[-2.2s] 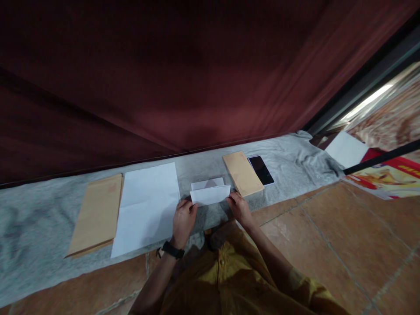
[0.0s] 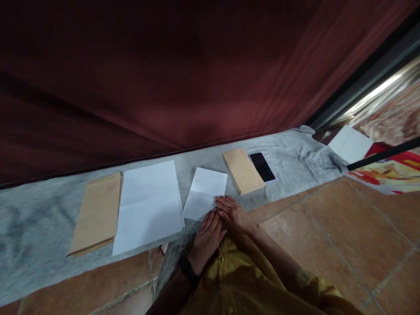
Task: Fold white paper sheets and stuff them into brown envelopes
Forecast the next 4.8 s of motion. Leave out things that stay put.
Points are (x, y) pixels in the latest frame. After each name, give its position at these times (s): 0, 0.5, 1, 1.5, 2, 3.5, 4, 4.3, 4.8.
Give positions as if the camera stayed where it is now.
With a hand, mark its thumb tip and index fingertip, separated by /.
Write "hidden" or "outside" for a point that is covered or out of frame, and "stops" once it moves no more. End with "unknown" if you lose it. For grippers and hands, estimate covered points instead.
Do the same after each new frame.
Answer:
left hand: (223, 229)/(222, 216) (219, 236)/(223, 221) (211, 236)/(223, 223) (208, 232)/(223, 222) (209, 231)/(221, 221) (202, 232)/(216, 219) (200, 234)/(216, 221) (199, 235)/(214, 222) (205, 234)/(215, 222)
right hand: (221, 214)/(214, 204) (219, 202)/(216, 191) (218, 193)/(216, 181) (217, 186)/(217, 175) (218, 177)/(216, 173) (219, 199)/(218, 188) (217, 192)/(219, 180) (217, 191)/(219, 179) (220, 209)/(219, 195)

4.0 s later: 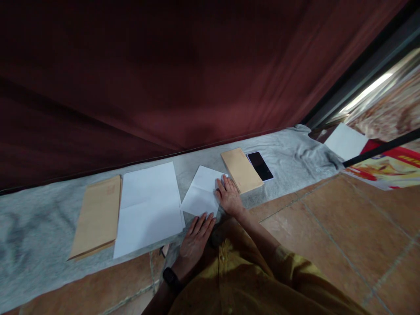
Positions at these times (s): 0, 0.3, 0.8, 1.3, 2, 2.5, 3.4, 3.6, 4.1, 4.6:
folded white paper sheet: (205, 192) (205, 192) (205, 192) (207, 193) (209, 197) (210, 201) (209, 195) stops
left hand: (201, 234)/(216, 221) (200, 236)/(214, 222) (206, 234)/(215, 222) (197, 204)/(196, 193) (194, 198)/(191, 190) (192, 205)/(191, 196) (196, 207)/(198, 204) (196, 205)/(197, 201) (196, 202)/(193, 195) (196, 202)/(193, 194)
right hand: (217, 193)/(218, 181) (216, 191)/(219, 179) (219, 209)/(219, 195) (220, 226)/(215, 210) (223, 226)/(216, 208) (233, 216)/(221, 204) (228, 197)/(224, 198) (229, 197)/(226, 192) stops

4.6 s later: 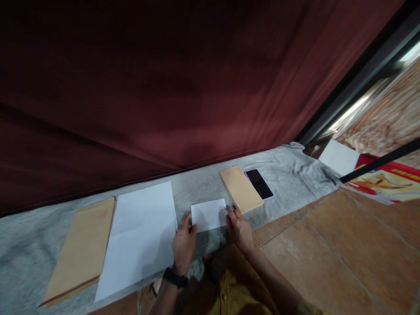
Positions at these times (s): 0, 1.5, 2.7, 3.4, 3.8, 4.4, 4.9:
left hand: (194, 225)/(192, 216) (195, 225)/(192, 216) (208, 246)/(207, 230) (212, 248)/(207, 229) (213, 248)/(207, 229) (214, 250)/(208, 230) (218, 249)/(213, 227)
right hand: (229, 218)/(225, 210) (208, 247)/(203, 232) (210, 246)/(206, 230) (213, 245)/(207, 229) (216, 243)/(210, 229) (225, 240)/(220, 225) (230, 239)/(224, 224)

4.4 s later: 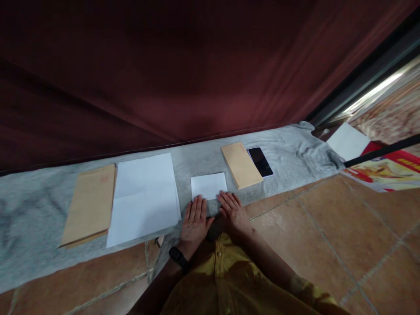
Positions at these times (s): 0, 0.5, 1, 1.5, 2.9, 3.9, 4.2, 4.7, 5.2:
left hand: (210, 217)/(206, 200) (215, 216)/(211, 198) (221, 214)/(222, 196) (218, 214)/(216, 198) (219, 212)/(222, 196) (221, 212)/(224, 197) (221, 214)/(224, 198) (214, 215)/(208, 198) (206, 217)/(199, 200)
right hand: (221, 210)/(217, 197) (226, 209)/(221, 196) (226, 210)/(221, 196) (225, 209)/(221, 197) (225, 205)/(221, 195) (217, 188)/(219, 178) (218, 188)/(218, 177) (216, 191)/(219, 177) (213, 195)/(219, 177)

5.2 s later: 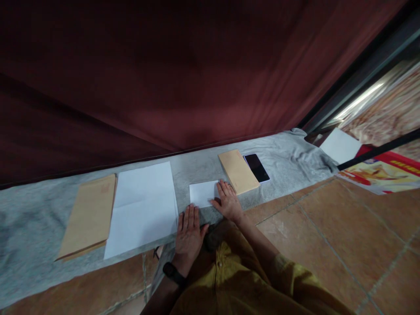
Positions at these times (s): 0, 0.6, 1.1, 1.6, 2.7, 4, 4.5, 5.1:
left hand: (205, 225)/(197, 207) (213, 222)/(212, 206) (210, 222)/(210, 207) (203, 216)/(199, 200) (207, 226)/(202, 210) (207, 228)/(204, 213) stops
right hand: (212, 202)/(217, 184) (215, 190)/(213, 181) (216, 185)/(213, 185) unknown

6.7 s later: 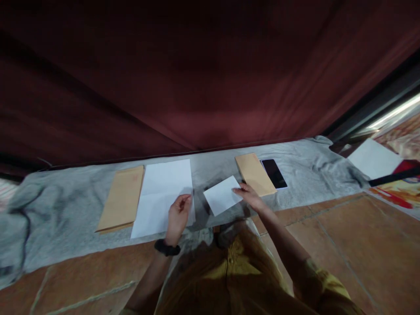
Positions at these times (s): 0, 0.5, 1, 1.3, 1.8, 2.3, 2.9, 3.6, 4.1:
folded white paper sheet: (223, 195) (229, 180) (230, 191) stops
brown envelope: (122, 199) (122, 199) (121, 196) (121, 197) (120, 201) (143, 201) (174, 201) (176, 207) (176, 209)
right hand: (233, 190)/(232, 191) (241, 182)/(239, 181) (238, 192)/(241, 179) (235, 200)/(235, 186) (234, 203)/(234, 190) (230, 203)/(228, 191) (204, 206)/(203, 205) (207, 204)/(206, 206) (209, 209)/(207, 202)

